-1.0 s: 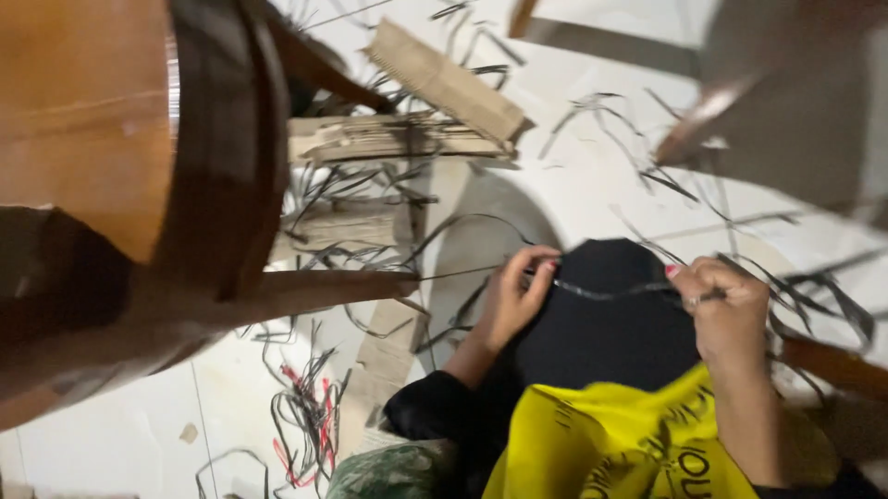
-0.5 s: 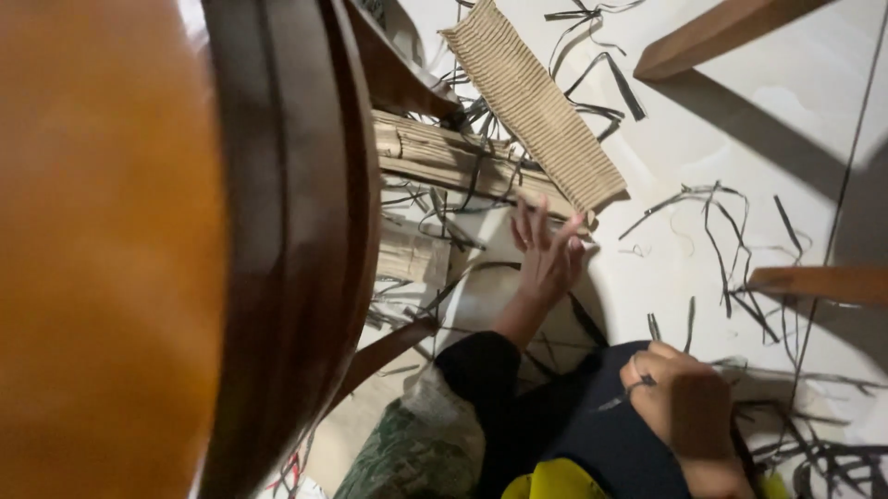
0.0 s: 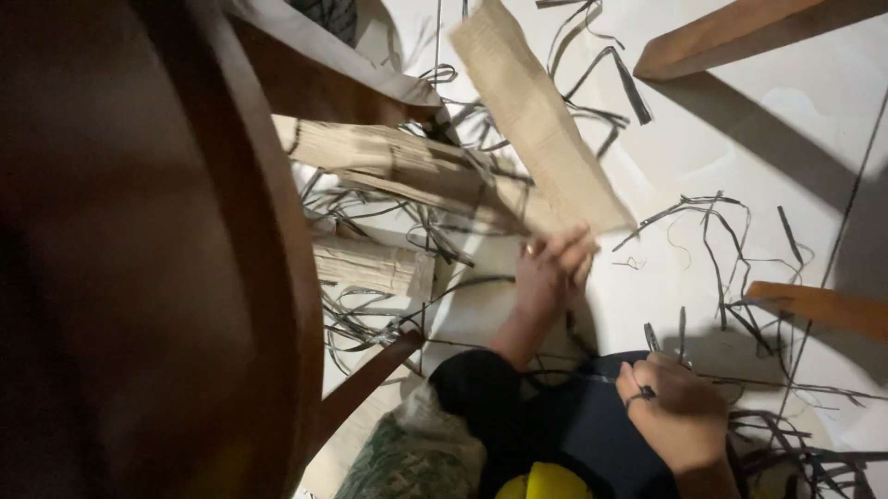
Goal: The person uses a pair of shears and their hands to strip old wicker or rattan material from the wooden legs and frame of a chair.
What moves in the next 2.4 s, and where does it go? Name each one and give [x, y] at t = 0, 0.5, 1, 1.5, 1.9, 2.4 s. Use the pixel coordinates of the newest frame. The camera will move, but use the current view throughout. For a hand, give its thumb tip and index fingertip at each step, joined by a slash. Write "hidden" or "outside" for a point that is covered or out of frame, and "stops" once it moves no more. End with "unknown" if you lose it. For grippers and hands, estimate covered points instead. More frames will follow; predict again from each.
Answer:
small metal shears: [642, 394] [676, 458] outside outside outside outside
flat corrugated cardboard strip: [538, 125] [616, 228] outside outside outside outside
folded cardboard sleeve with black ties: [416, 173] [470, 217] [728, 479] outside outside outside
left hand: [581, 267]/[597, 258] [596, 351]/[617, 355] outside outside outside outside
right hand: [627, 372]/[643, 398] [665, 413]/[688, 471] outside outside outside outside

